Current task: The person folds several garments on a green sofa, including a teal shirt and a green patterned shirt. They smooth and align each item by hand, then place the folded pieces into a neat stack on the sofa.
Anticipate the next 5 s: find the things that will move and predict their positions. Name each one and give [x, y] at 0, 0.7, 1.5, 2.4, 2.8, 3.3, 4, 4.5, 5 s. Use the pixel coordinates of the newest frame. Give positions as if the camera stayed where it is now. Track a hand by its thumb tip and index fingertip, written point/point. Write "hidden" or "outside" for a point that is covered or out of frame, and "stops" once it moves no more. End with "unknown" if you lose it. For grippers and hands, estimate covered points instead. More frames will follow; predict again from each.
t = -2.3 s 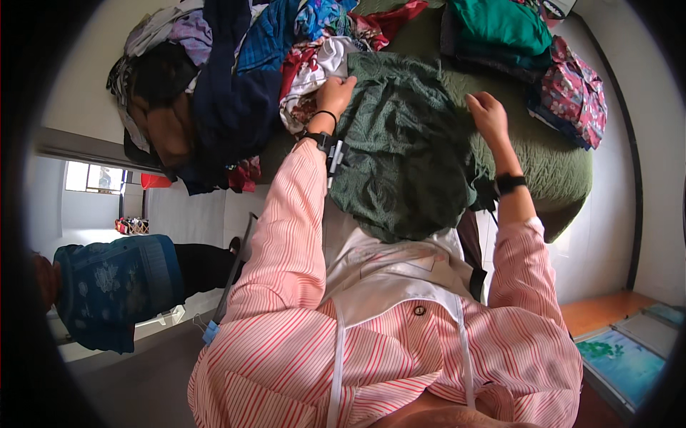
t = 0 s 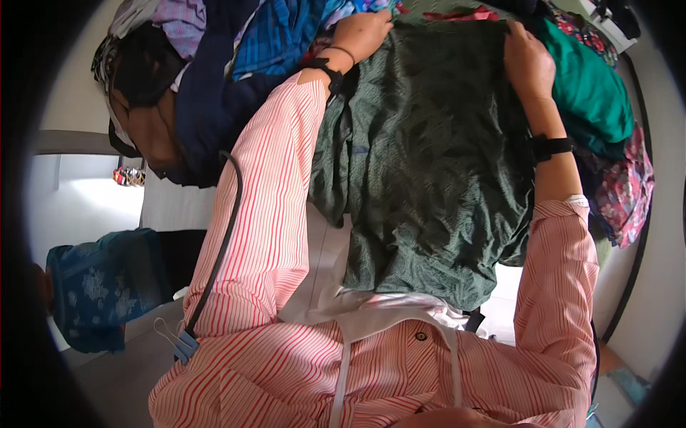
dark green patterned shirt: [434, 155] [438, 163] [441, 181] [437, 156] [432, 181] [437, 162] [438, 181] [433, 199] [434, 178]
left hand: [390, 23]/[383, 21] [336, 198]/[321, 186] [368, 281]/[367, 241] [319, 193]/[331, 192] [385, 277]/[395, 267] [402, 233]/[398, 223] [408, 297]/[414, 288] [412, 288]/[418, 285] [390, 233]/[387, 213]
right hand: [509, 36]/[512, 25] [518, 274]/[520, 266] [491, 288]/[504, 270] [544, 244]/[542, 235] [455, 281]/[452, 272] [460, 258]/[456, 248] [467, 258]/[459, 255] [444, 308]/[442, 305] [460, 266]/[471, 251]

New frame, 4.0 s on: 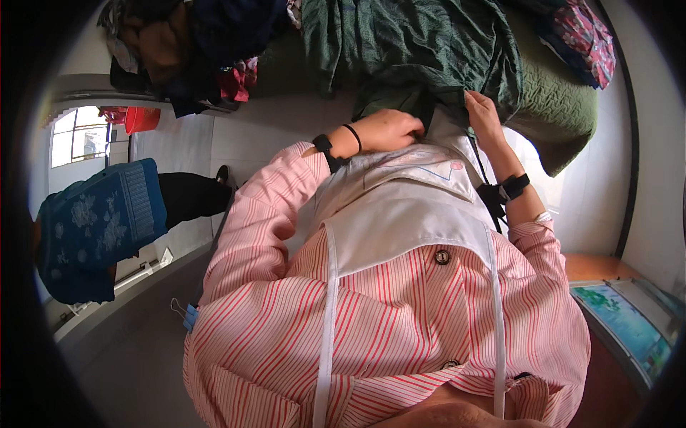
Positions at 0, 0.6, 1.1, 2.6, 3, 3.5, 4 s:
dark green patterned shirt: [418, 41] [416, 43] [415, 46] [407, 35] [407, 32] [393, 5] outside
left hand: [415, 138]/[419, 130] [417, 121]/[422, 117] [385, 95]/[379, 78] [304, 50]/[291, 51] [302, 61]/[299, 61] [260, 38]/[259, 34] [295, 49]/[299, 46]
right hand: [461, 90]/[454, 95] [455, 136]/[451, 129] [458, 111]/[464, 95] [492, 94]/[491, 88] [472, 82]/[470, 78] [304, 72]/[285, 29] outside

